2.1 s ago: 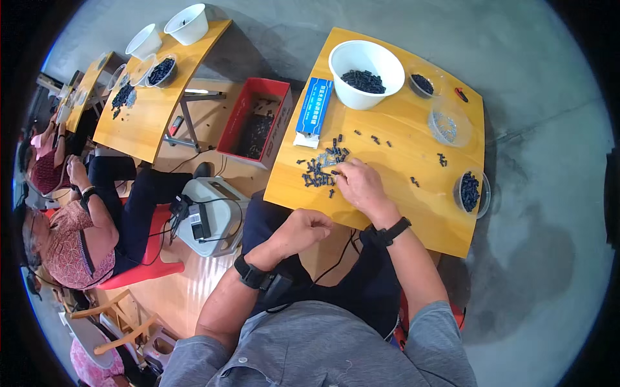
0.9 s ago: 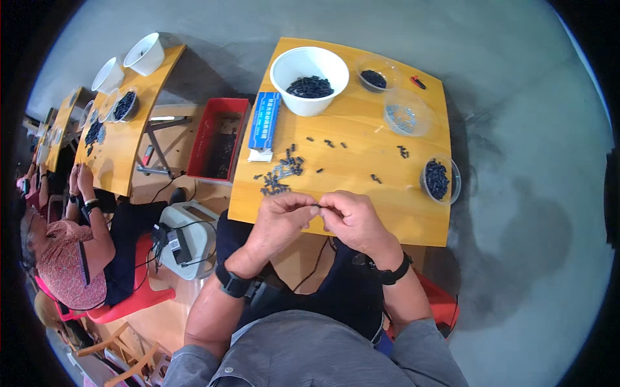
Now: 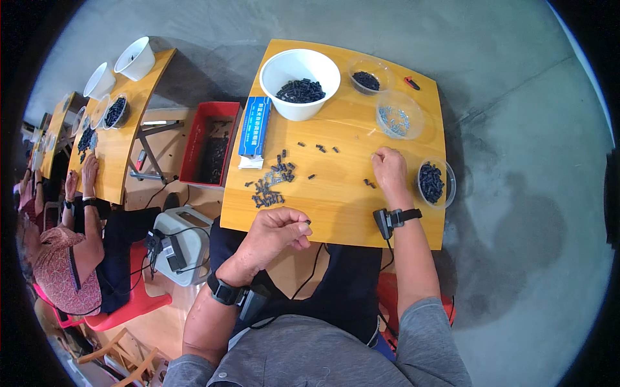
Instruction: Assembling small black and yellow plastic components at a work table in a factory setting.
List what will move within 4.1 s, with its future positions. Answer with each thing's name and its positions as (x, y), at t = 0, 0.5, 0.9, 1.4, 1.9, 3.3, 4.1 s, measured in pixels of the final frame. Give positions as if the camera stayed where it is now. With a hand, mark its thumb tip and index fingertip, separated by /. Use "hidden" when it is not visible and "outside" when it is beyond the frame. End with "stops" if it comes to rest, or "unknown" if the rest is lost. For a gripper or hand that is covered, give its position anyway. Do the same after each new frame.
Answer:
small black plastic housing: (308, 223) (312, 221) (319, 239) (322, 264) (325, 271) hidden (321, 238)
tiny metal spring: hidden hidden (328, 238) (326, 273) hidden hidden (326, 242)
left hand: (305, 225)/(308, 224) (309, 224)/(313, 224) (316, 245)/(321, 241) (318, 270)/(324, 267) (323, 276)/(329, 273) (316, 260)/(320, 261) (319, 244)/(326, 244)
right hand: (377, 155)/(378, 157) (375, 162)/(372, 164) (339, 238)/(333, 237) (334, 272)/(329, 271) (334, 284)/(331, 282) (324, 267)/(318, 265) (337, 240)/(337, 239)

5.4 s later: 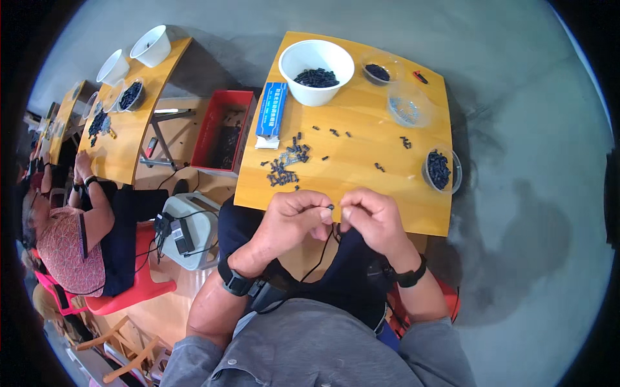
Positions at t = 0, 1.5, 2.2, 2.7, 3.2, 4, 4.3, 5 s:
small black plastic housing: (330, 207) (336, 210) (341, 229) (340, 226) (340, 221) (344, 219) (347, 223) (340, 230)
small black plastic plunger: (382, 169) (392, 174) (349, 225) (348, 223) (348, 219) (347, 213) (350, 217) hidden
left hand: (328, 213)/(333, 213) (333, 215)/(337, 212) (336, 235)/(342, 231) (336, 229)/(342, 231) (339, 224)/(345, 226) (340, 224)/(345, 220) (344, 230)/(351, 227) (339, 249)/(354, 241)
right hand: (349, 211)/(346, 210) (394, 176)/(389, 173) (356, 230)/(354, 223) (354, 227)/(354, 222) (349, 219)/(353, 216) (369, 197)/(352, 220) (362, 200)/(340, 240) (342, 223)/(344, 258)

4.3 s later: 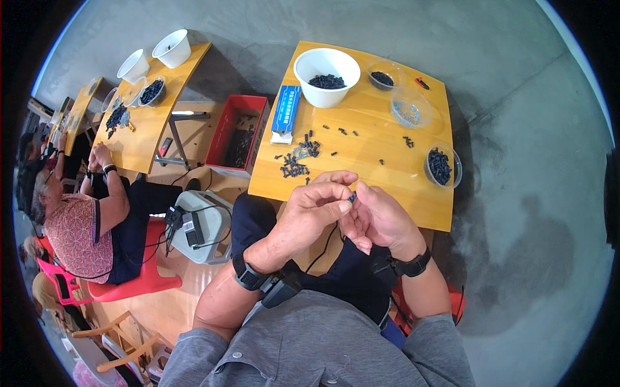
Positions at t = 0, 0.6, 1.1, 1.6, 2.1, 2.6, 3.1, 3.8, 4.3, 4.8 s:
small black plastic housing: (351, 199) (345, 209) (341, 215) (332, 207) (334, 204) (336, 201) (344, 204) (338, 212) (336, 209) (335, 205)
small black plastic plunger: (354, 194) hidden hidden (337, 204) (339, 202) (341, 200) (349, 200) hidden hidden (337, 201)
left hand: (348, 206)/(354, 202) (343, 225)/(357, 218) (335, 221)/(350, 215) (327, 215)/(336, 213) (332, 221)/(343, 214) (329, 204)/(340, 201) (327, 207)/(340, 191) (335, 218)/(344, 211) (332, 223)/(344, 215) (332, 214)/(340, 212)
right hand: (364, 178)/(345, 217) (347, 202)/(349, 236) (345, 201)/(339, 228) (345, 189)/(336, 227) (340, 200)/(340, 229) (353, 188)/(325, 214) (360, 185)/(349, 220) (348, 194)/(336, 225) (336, 197)/(339, 230) (347, 186)/(335, 220)

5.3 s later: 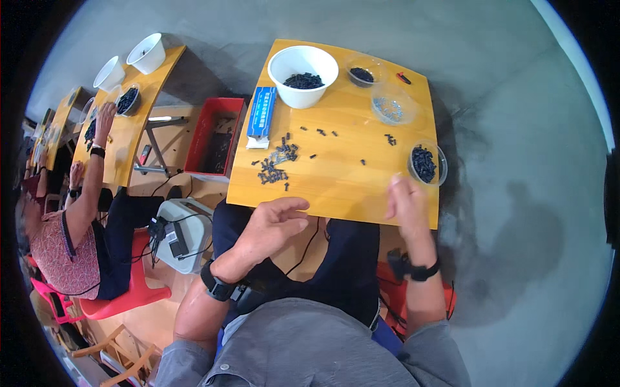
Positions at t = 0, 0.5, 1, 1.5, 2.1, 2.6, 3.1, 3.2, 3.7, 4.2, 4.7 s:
small black plastic housing: hidden hidden hidden (300, 159) (302, 193) (297, 197) (299, 184) (299, 183) (305, 191) (306, 206) (307, 213)
tiny metal spring: hidden hidden hidden hidden hidden hidden hidden hidden (328, 169) (322, 217) hidden
left hand: (303, 225)/(307, 204) (305, 217)/(306, 209) (295, 215)/(297, 209) (295, 216)/(297, 210) (300, 197)/(305, 199) (296, 199)/(299, 199) (296, 189)/(300, 185) (298, 187)/(302, 183) (302, 198)/(306, 192) (303, 212)/(310, 201) (306, 219)/(308, 207)
right hand: (396, 177)/(388, 195) (376, 164)/(377, 165) (320, 161)/(321, 155) (301, 165)/(304, 156) (305, 199)/(307, 193) (364, 134)/(365, 135) (361, 124)/(361, 123) (362, 124)/(362, 123) (336, 169)/(331, 167) (329, 221)/(323, 221) (323, 216)/(316, 216)

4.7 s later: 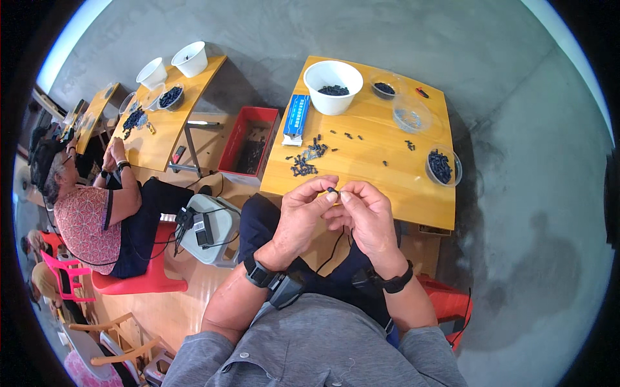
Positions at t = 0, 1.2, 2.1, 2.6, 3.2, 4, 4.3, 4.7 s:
small black plastic housing: (331, 191) (337, 195) (339, 203) (336, 201) (339, 190) (338, 189) (336, 194) (333, 199)
left hand: (331, 196)/(333, 185) (332, 199)/(336, 194) (335, 206)/(340, 204) (333, 206)/(337, 204) (337, 196)/(341, 198) (336, 194)/(339, 196) (333, 205)/(338, 207) (330, 203)/(333, 205)
right hand: (346, 193)/(339, 193) (359, 194)/(353, 192) (352, 197)/(345, 200) (345, 199)/(343, 200) (348, 191)/(345, 187) (348, 194)/(344, 187) (344, 204)/(340, 201) (394, 173)/(394, 171)

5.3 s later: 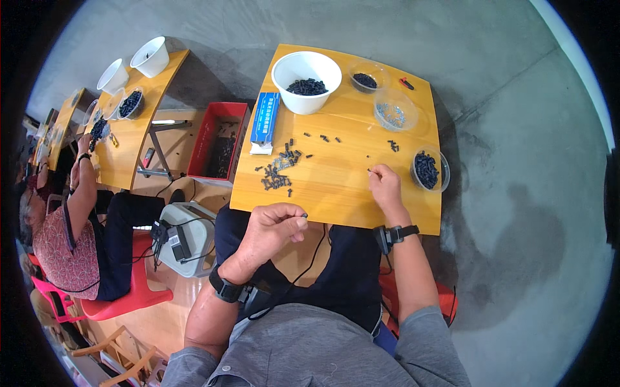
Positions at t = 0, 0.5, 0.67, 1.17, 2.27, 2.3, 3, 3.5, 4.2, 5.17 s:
small black plastic housing: (304, 216) (318, 216) (319, 219) (318, 228) (312, 220) (312, 221) (321, 220) (324, 229) hidden hidden
small black plastic plunger: (369, 170) (364, 188) (349, 209) (315, 253) (300, 240) (300, 240) (314, 233) (317, 246) hidden hidden
left hand: (302, 221)/(306, 219) (316, 221)/(320, 217) (316, 226)/(319, 223) (315, 235)/(319, 232) (314, 227)/(318, 228) (314, 227)/(318, 228) (320, 230)/(323, 227) (322, 236)/(326, 233) (318, 238)/(328, 234) (289, 177)/(296, 172)
right hand: (372, 172)/(372, 173) (365, 187)/(362, 184) (355, 200)/(351, 195) (333, 226)/(329, 218) (322, 223)/(323, 218) (322, 224)/(323, 218) (347, 208)/(334, 220) (336, 205)/(327, 253) (319, 212)/(320, 247) (386, 159)/(389, 157)

